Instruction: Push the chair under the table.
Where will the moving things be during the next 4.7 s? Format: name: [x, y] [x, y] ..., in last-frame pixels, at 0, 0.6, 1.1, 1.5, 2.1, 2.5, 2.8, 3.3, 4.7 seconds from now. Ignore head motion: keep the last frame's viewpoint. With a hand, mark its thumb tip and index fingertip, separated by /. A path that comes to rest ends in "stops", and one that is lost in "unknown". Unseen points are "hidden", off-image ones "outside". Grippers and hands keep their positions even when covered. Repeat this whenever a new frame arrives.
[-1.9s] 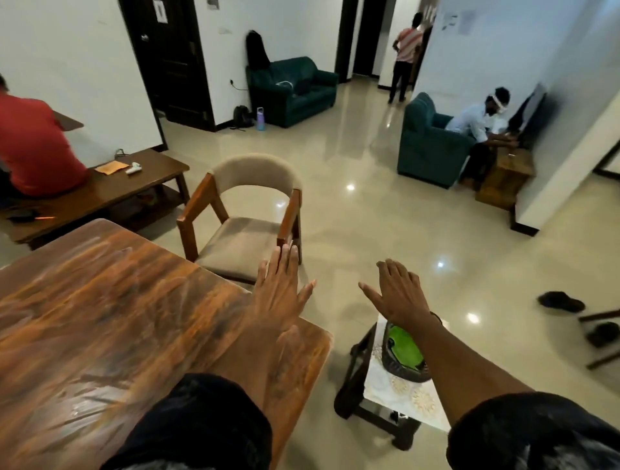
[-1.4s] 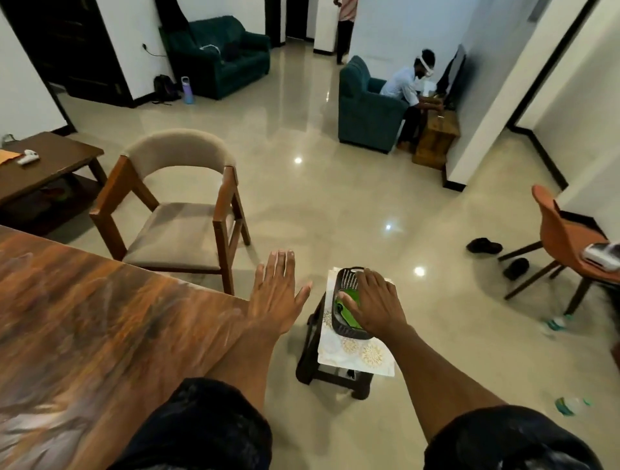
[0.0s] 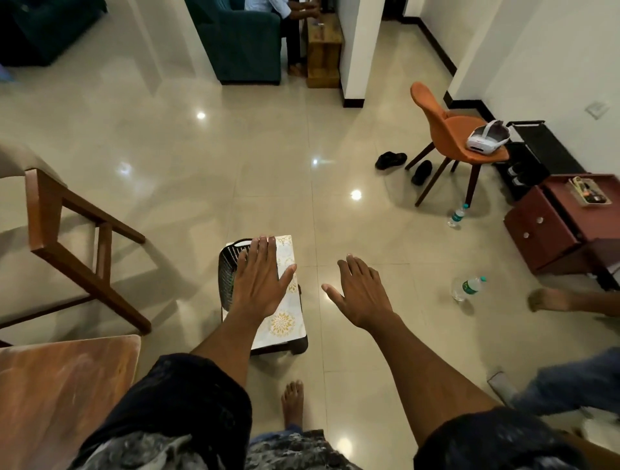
left hand: [291, 264]/[267, 239] [316, 203]/[293, 182] [337, 173]/[307, 155] [353, 168]/[324, 151] [350, 151]/[324, 139] [339, 108]/[317, 99] [324, 99]/[302, 93] [293, 82]/[272, 87] [184, 89]/[157, 93]
right hand: [325, 281]/[343, 265] [342, 215]/[356, 201] [350, 187]/[357, 172] [367, 177]/[374, 162] [362, 159]/[368, 149] [353, 115]/[361, 107] [341, 103]/[349, 96] [310, 84]/[314, 80] [196, 80]/[191, 78]

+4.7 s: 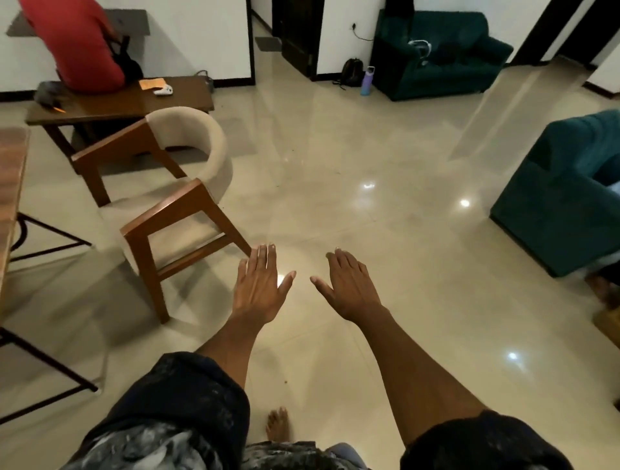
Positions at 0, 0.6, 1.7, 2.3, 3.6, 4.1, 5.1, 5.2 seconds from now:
left hand: [291, 271]/[267, 244] [216, 234]/[186, 218] [197, 171]/[171, 162] [186, 148]/[165, 152] unknown
right hand: [315, 276]/[331, 259] [242, 235]/[252, 218] [214, 168]/[219, 159] [204, 143]/[207, 135] [224, 128]/[194, 126] [222, 128]/[199, 131] [215, 124]/[201, 134] [211, 126]/[195, 136]

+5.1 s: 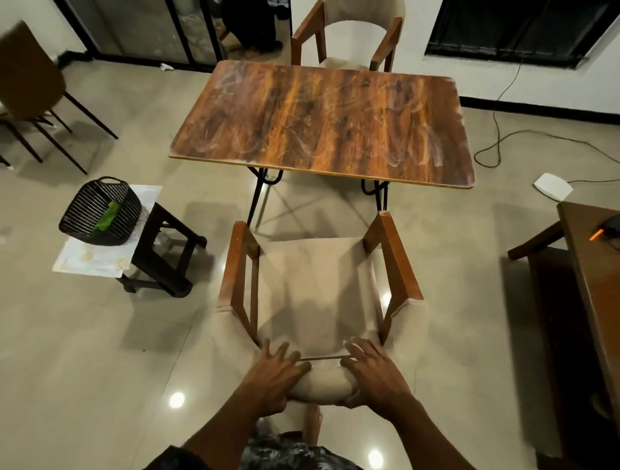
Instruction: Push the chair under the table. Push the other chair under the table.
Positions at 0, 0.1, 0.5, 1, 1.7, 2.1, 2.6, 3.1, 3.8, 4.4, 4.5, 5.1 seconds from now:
wooden armchair with beige upholstery: [315, 296] [314, 289] [312, 271] [312, 276] [301, 252] [301, 255] [302, 245] [300, 247] [294, 243] stops
left hand: [285, 391]/[308, 357] [279, 383]/[298, 349] [284, 362]/[277, 313] [289, 390]/[270, 325] [266, 310]/[253, 262] [269, 321]/[249, 266] [266, 307]/[250, 251] [264, 299]/[226, 248] [244, 292]/[218, 234] [255, 299]/[263, 242] [272, 304]/[280, 251] [379, 283]/[369, 242]
right hand: [343, 426]/[345, 385] [334, 412]/[340, 370] [350, 364]/[366, 318] [354, 357]/[362, 319] [326, 312]/[338, 277] [328, 317]/[349, 280] [320, 295]/[343, 275] [321, 312]/[332, 284] [304, 316]/[319, 290] [297, 293]/[319, 260] [301, 291]/[323, 260] [417, 266]/[438, 259]

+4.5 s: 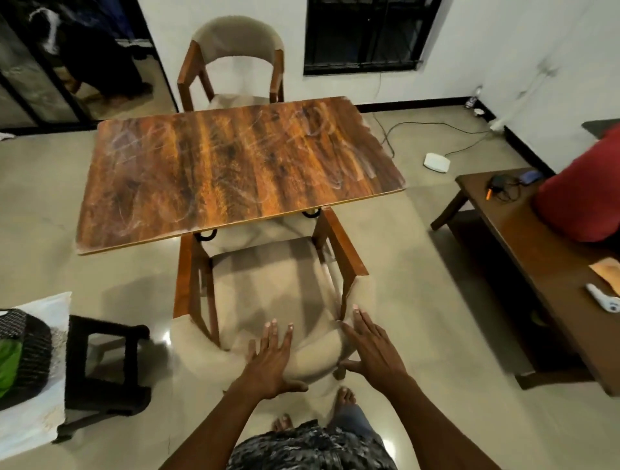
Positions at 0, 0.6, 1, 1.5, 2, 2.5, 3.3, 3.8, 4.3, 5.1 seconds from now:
left hand: [310, 388]/[287, 323] [409, 319]/[370, 277] [428, 291]/[395, 261] [445, 227]/[426, 199] [458, 170]/[438, 154] [469, 126]/[441, 121] [459, 101]/[429, 104] [439, 79]/[413, 84] [422, 60]/[401, 60] [416, 40]/[390, 49]
right hand: [335, 359]/[339, 315] [434, 289]/[433, 270] [490, 269]/[472, 259] [483, 223]/[489, 211] [500, 176]/[505, 170] [496, 135]/[496, 128] [489, 93]/[477, 100] [461, 76]/[450, 82] [440, 58]/[433, 59] [438, 36]/[425, 49]

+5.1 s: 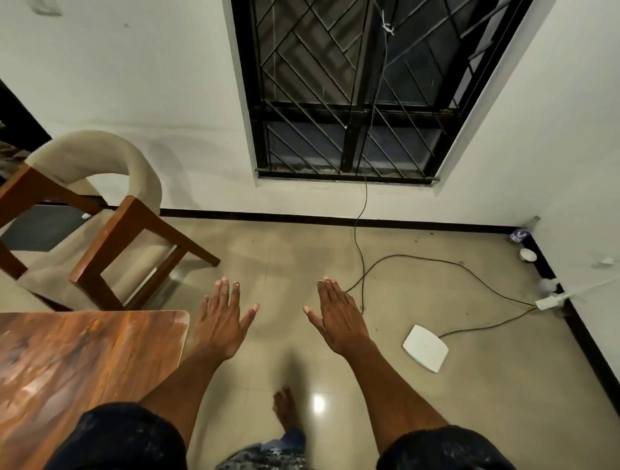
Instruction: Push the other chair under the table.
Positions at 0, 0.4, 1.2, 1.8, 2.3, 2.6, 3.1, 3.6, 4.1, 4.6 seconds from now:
left hand: [253, 305]/[232, 280] [247, 264]/[230, 251] [153, 259]/[132, 266] [176, 209]/[148, 224] [192, 192]/[166, 207] [175, 173]/[153, 189] [169, 156]/[147, 170] [159, 131]/[136, 153] [153, 137]/[133, 160] [119, 128]/[102, 152]
right hand: [311, 305]/[323, 281] [296, 257]/[310, 245] [193, 236]/[202, 224] [207, 189]/[208, 187] [220, 175]/[219, 178] [202, 151]/[204, 157] [192, 137]/[197, 144] [175, 116]/[174, 125] [172, 138]/[167, 136] [135, 110]/[134, 119]

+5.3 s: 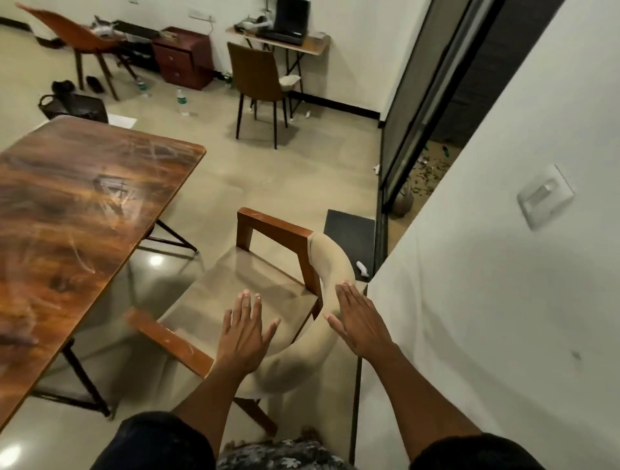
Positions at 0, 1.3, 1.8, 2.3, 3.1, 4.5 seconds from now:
wooden armchair with beige upholstery: [242, 308] [243, 312] [247, 313] [246, 314] [225, 304] [205, 298]
left hand: [276, 317]/[255, 292] [328, 348]/[290, 313] [327, 336]/[275, 321] [328, 336]/[274, 334] [312, 284]/[253, 309] [291, 267]/[249, 283]
right hand: [325, 309]/[339, 281] [353, 312]/[338, 269] [355, 303]/[323, 280] [352, 297]/[334, 289] [322, 258]/[301, 257] [297, 236]/[273, 225]

